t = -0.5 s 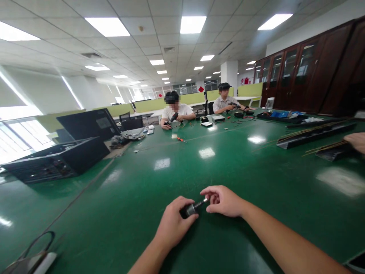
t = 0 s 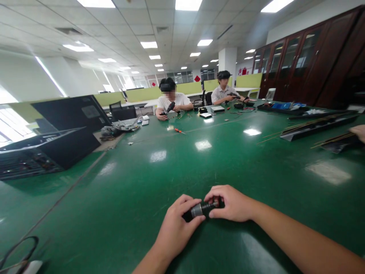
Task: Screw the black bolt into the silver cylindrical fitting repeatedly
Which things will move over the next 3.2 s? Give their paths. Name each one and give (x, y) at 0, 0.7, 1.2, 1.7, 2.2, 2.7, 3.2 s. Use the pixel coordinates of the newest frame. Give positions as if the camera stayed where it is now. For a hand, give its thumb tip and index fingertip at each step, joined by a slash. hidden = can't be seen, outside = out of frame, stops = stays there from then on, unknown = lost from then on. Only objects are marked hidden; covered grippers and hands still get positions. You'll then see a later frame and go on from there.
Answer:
right hand: (211, 218)/(205, 205) (209, 213)/(209, 209) (210, 212)/(210, 208) (211, 214)/(210, 210) (214, 224)/(211, 212) (213, 218)/(211, 213) (213, 211)/(213, 208)

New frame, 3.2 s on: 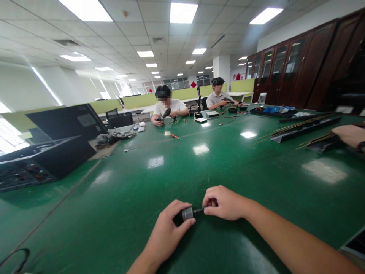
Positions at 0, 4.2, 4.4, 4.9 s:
silver cylindrical fitting with black bolt: (189, 213) (175, 209) (213, 190) (205, 190)
left hand: (193, 219)/(193, 209) (192, 211)/(187, 193) (214, 196)/(215, 187) (209, 195)/(209, 186)
right hand: (205, 214)/(205, 211) (220, 206)/(211, 187) (222, 201)/(214, 176) (216, 197)/(205, 177)

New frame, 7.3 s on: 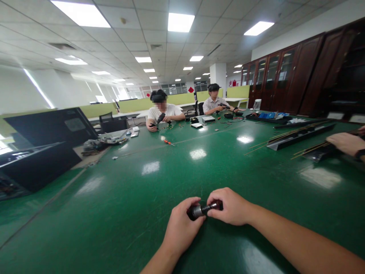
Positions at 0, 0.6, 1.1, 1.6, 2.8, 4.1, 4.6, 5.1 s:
left hand: (201, 216)/(201, 200) (201, 217)/(202, 202) (201, 217)/(202, 202) (201, 218)/(205, 207) stops

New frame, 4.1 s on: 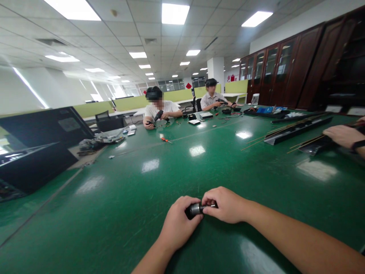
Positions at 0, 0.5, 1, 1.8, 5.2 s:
silver cylindrical fitting with black bolt: (196, 209) (196, 209) (197, 209) (197, 209) outside
left hand: (199, 216)/(202, 206) (199, 216)/(202, 206) (201, 216)/(202, 205) (202, 216)/(203, 206) outside/(198, 270)
right hand: (205, 212)/(203, 209) (206, 212)/(204, 209) (206, 211)/(203, 208) (206, 212)/(203, 208) outside

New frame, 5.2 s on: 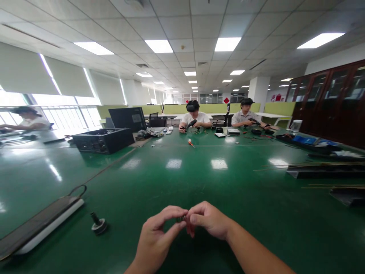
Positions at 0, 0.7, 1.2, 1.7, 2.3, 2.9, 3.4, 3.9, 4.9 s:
silver cylindrical fitting with black bolt: (99, 225) (99, 225) (99, 225) (149, 200) (184, 182) (191, 187) stops
left hand: (182, 221)/(185, 215) (91, 214)/(92, 208) unknown
right hand: (189, 220)/(185, 227) (191, 221)/(188, 218) (191, 222)/(188, 217) (192, 222)/(188, 217) (197, 200)/(199, 181) (204, 190)/(200, 176) (198, 192)/(196, 187) (198, 191)/(194, 188) (198, 192)/(195, 190)

